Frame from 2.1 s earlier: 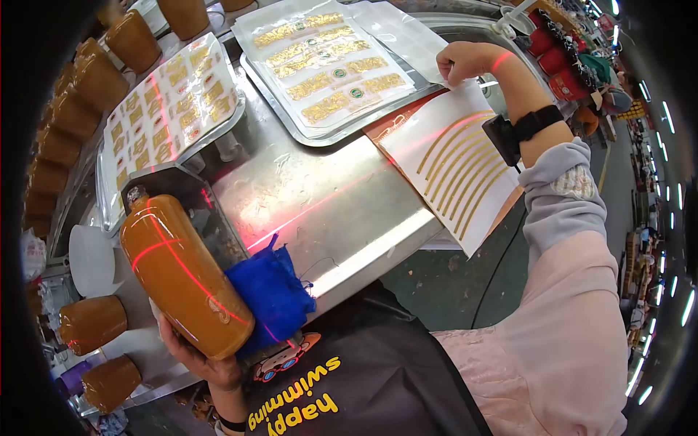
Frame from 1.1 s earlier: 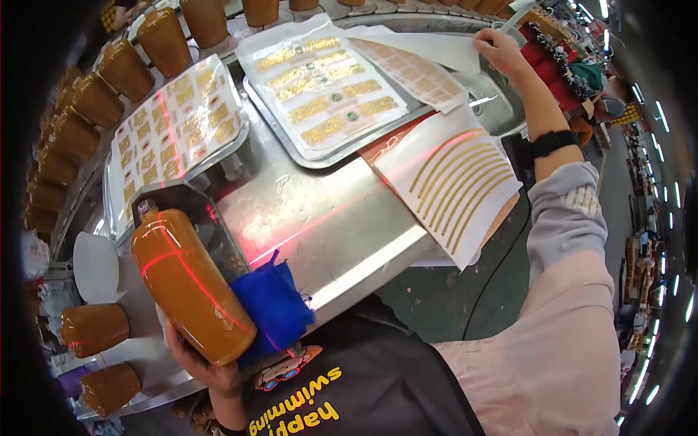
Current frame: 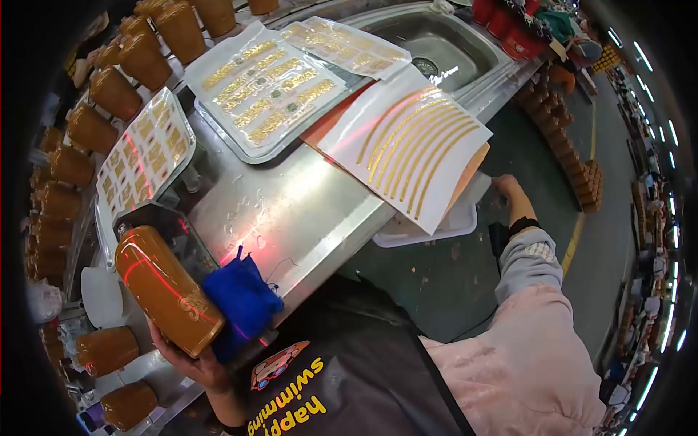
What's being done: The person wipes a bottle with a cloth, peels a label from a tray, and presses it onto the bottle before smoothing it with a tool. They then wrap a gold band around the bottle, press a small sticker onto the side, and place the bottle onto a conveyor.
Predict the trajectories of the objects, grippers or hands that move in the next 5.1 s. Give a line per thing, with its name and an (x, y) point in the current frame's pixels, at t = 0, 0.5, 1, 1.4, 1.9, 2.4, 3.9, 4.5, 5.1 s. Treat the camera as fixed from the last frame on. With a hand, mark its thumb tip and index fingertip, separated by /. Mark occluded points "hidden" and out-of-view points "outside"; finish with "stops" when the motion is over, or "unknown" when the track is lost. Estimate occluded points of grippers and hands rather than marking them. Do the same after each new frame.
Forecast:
brown ceramic bottle: (167, 289) (169, 289) (172, 287) (164, 289) (158, 294) (153, 302) (153, 295) (156, 293) (159, 291)
small gold lettering decal: hidden hidden hidden hidden (168, 144) (145, 322) (143, 312) stops
left hand: (199, 347)/(150, 318) (205, 347)/(155, 321) (215, 343)/(162, 321) (210, 341)/(156, 322) (207, 340)/(140, 317) (202, 350)/(139, 320) (122, 301)/(121, 267) (133, 300)/(120, 268) (135, 301)/(122, 267)
right hand: (490, 182)/(491, 188) (399, 59)/(416, 59) (401, 27)/(410, 30) (319, 55)/(324, 52) (182, 118)/(185, 105) (134, 283)/(127, 272) (170, 303)/(134, 276) (169, 295)/(134, 265) (173, 307)/(179, 296)

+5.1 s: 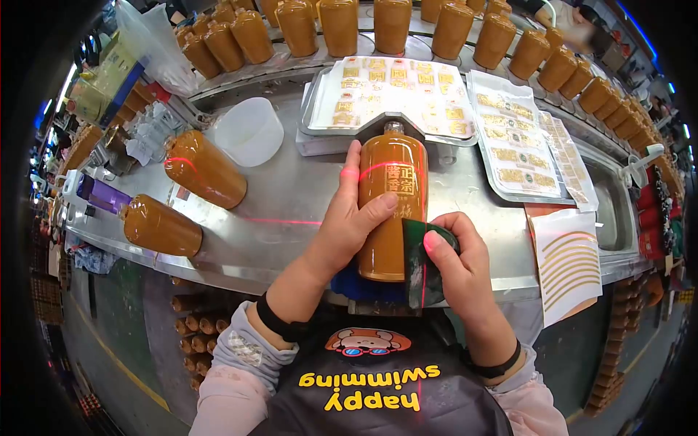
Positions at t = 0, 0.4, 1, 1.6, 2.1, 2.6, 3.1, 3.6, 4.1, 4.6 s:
brown ceramic bottle: (393, 205) (391, 204) (392, 205) (390, 202) (389, 202) (388, 203) (389, 204) (296, 305) (185, 334) (253, 302)
green scraper card: (425, 262) (423, 262) (423, 263) (387, 270) (408, 140) (444, 169) (427, 160) (516, 193) (315, 271) (351, 240)
left hand: (392, 193)/(358, 148) (392, 192)/(359, 147) (392, 194)/(359, 149) (342, 186)/(349, 162) (349, 197)/(346, 162) (371, 163)/(369, 116) (392, 115)/(412, 132) (298, 233)/(284, 222) (173, 326)/(168, 328) (251, 294)/(249, 294)
right hand: (429, 235)/(429, 231) (429, 235)/(428, 232) (427, 238)/(431, 233) (390, 254)/(393, 240) (403, 155)/(409, 142) (440, 177)/(446, 166) (425, 172)/(431, 157) (532, 180)/(532, 152) (309, 255)/(280, 233) (344, 223)/(330, 197)

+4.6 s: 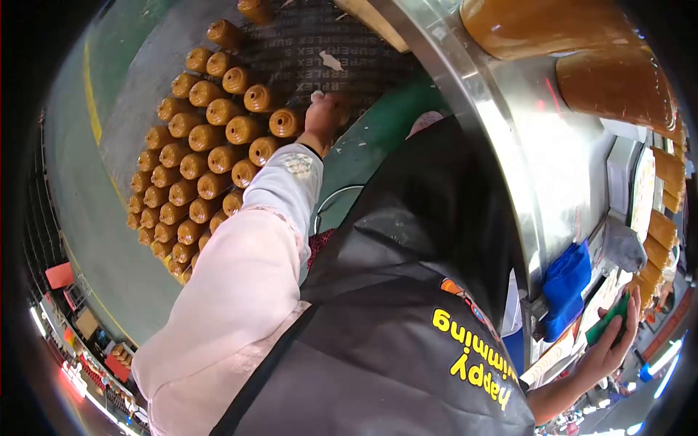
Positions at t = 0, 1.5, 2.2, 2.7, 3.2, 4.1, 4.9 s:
brown ceramic bottle: (616, 87) (632, 81) (597, 36) (604, 48) (610, 50) (620, 70) (612, 58)
brown ceramic bottle: hidden (678, 187) (678, 187) (676, 176) (666, 140) hidden hidden

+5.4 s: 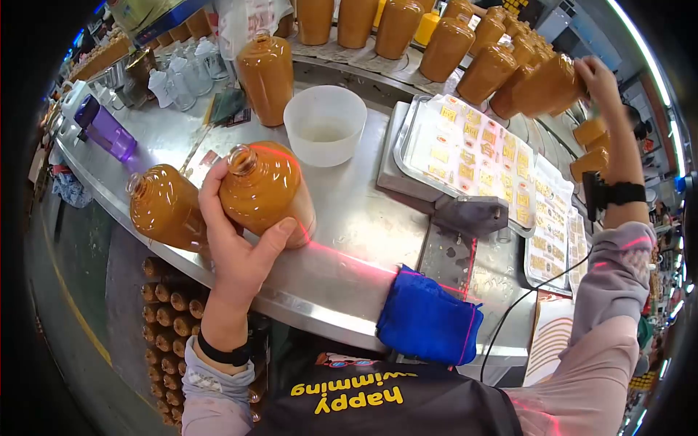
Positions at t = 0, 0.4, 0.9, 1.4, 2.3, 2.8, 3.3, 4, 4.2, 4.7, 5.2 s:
green scraper card: hidden (474, 43) hidden hidden (536, 299) (508, 310) (545, 322) outside (237, 16) (270, 37) (531, 356)
brown ceramic bottle: (267, 193) (275, 195) (273, 196) (270, 197) (279, 204) (279, 204) (279, 204) (306, 192) (297, 228) (311, 213) (362, 252)
brown ceramic bottle: (545, 87) (411, 52) (373, 82) stops
brown ceramic bottle: hidden hidden (454, 51) (452, 50) (452, 313) (462, 292) (470, 274) (313, 22) (226, 91) (226, 127) (226, 127)
left hand: (288, 223)/(231, 161) (298, 229)/(239, 163) (299, 234)/(236, 168) (302, 234)/(232, 170) (478, 366)/(477, 254) (511, 305)/(494, 266) (461, 353)/(439, 239) (277, 214)/(259, 183) (263, 249)/(241, 218) (304, 250)/(278, 192) (387, 311)/(378, 206)
right hand: (575, 58)/(578, 62) (438, 17)/(448, 21) (393, 27)/(393, 24) (459, 22)/(472, 26) (528, 230)/(508, 217) (515, 277)/(516, 246) (529, 298)/(513, 250) outside (199, 39)/(224, 26) (234, 62)/(251, 41) (509, 362)/(527, 329)

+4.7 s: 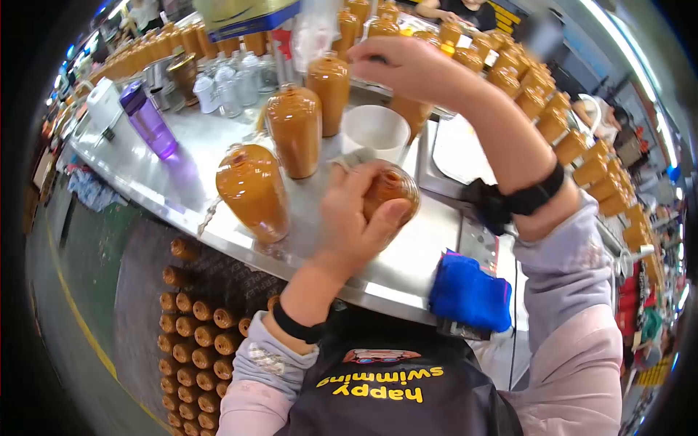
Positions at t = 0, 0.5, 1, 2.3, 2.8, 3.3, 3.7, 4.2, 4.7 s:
green scraper card: (376, 59) (563, 294) (524, 287) hidden hidden hidden hidden hidden hidden
brown ceramic bottle: (389, 196) (444, 231) (500, 254) stops
translucent plastic cup: (375, 134) (375, 134) (375, 134) (612, 257) (600, 298) (614, 257) (615, 213) (597, 229) (598, 228)
left hand: (410, 207)/(386, 168) (475, 240)/(456, 178) (529, 235)/(496, 218) (617, 282)/(627, 273) (467, 242)/(470, 223) (465, 255)/(463, 243) (451, 262)/(447, 254) (469, 258)/(462, 247) (497, 29)/(482, 26)
right hand: (353, 71)/(354, 58) (548, 303)/(556, 271) (513, 292)/(531, 256) (621, 281)/(622, 280) (600, 310)/(603, 302) (616, 269)/(620, 267) (620, 222)/(622, 225) (599, 234)/(602, 237) (630, 254)/(634, 244)

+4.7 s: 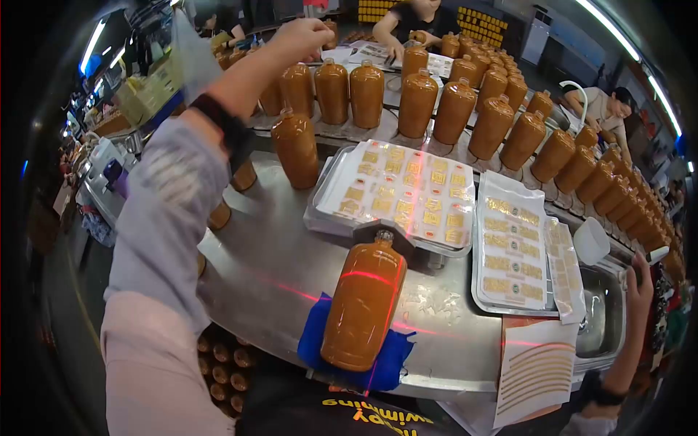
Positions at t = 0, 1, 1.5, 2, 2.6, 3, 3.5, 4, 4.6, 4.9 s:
green scraper card: hidden hidden hidden (426, 340) (455, 285) (470, 249) (484, 209) (425, 251) (441, 253) (553, 215)
clear label with gold print: hidden hidden hidden hidden (438, 248) (455, 220) (453, 214) (367, 286) (387, 281) (522, 223)

